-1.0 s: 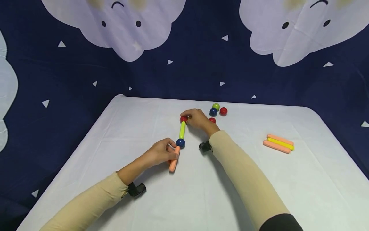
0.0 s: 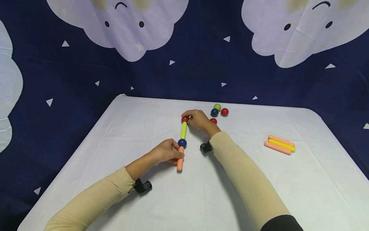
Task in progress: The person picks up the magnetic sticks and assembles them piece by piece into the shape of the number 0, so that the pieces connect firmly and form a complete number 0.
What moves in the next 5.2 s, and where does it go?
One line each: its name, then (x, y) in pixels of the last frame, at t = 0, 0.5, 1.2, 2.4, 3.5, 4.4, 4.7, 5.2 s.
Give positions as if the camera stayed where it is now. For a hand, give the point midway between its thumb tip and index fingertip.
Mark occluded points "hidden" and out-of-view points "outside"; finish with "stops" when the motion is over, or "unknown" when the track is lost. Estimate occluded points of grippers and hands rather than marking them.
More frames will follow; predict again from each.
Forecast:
red magnetic ball: (225, 112) (225, 112) (225, 112) (225, 112) (228, 116) (217, 137) (202, 157) (186, 175)
left hand: (183, 154) (179, 151) (179, 141) (185, 142) stops
right hand: (186, 119) (190, 116) (230, 122) (233, 118) (227, 115) (216, 139) (200, 160) (185, 178)

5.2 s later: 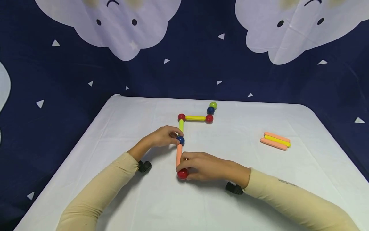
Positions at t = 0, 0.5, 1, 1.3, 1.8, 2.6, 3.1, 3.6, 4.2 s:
right hand: (182, 177) (179, 176) (178, 177) (178, 177) (181, 173) (242, 140) (265, 140) (272, 146) (269, 148)

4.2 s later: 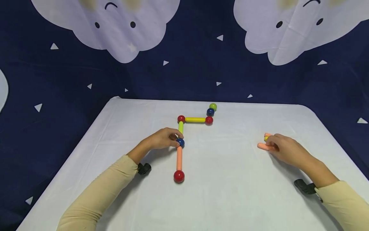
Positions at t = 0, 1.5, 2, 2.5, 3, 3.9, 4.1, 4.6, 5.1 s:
peach magnetic stick: (270, 148) (214, 166) (203, 171) (197, 174) stops
left hand: (182, 143) (182, 141) (182, 141) (182, 141) (178, 141) (180, 175) stops
right hand: (269, 150) (213, 165) (201, 172) (195, 174) (194, 175) (194, 176) (194, 176) (193, 176) (196, 158)

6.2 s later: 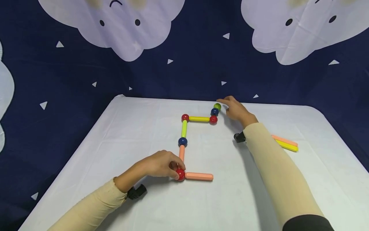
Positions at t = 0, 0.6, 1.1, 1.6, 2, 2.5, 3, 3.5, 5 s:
green magnetic ball: (217, 107) (228, 110) (235, 110) (235, 122) (237, 148) (224, 167) (220, 175) stops
left hand: (182, 176) (181, 175) (182, 175) (183, 175) (183, 175) (183, 175) (183, 175) (186, 175) (186, 141)
right hand: (224, 106) (228, 110) (234, 110) (235, 124) (236, 148) (225, 170) (220, 178) (221, 176) (264, 142)

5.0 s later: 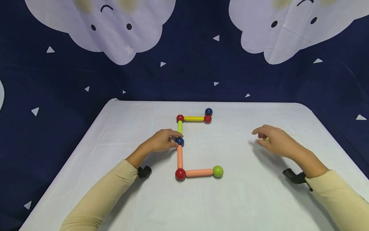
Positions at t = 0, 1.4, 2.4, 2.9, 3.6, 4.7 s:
yellow magnetic stick: (268, 139) (267, 145) (241, 145) (222, 144) (215, 150) (215, 154)
right hand: (256, 139) (267, 146) (239, 138) (222, 138) (215, 143) (215, 148)

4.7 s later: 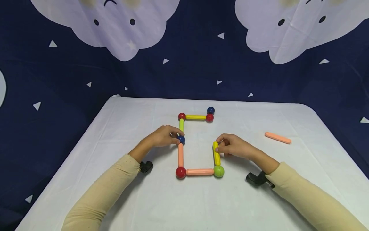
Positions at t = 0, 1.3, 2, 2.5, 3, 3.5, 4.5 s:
blue magnetic ball: (210, 110) (210, 110) (210, 110) (217, 112) (223, 116) (221, 131) (217, 141)
right hand: (217, 148) (223, 117) (214, 110) (218, 112) (223, 117) (222, 132) (214, 147)

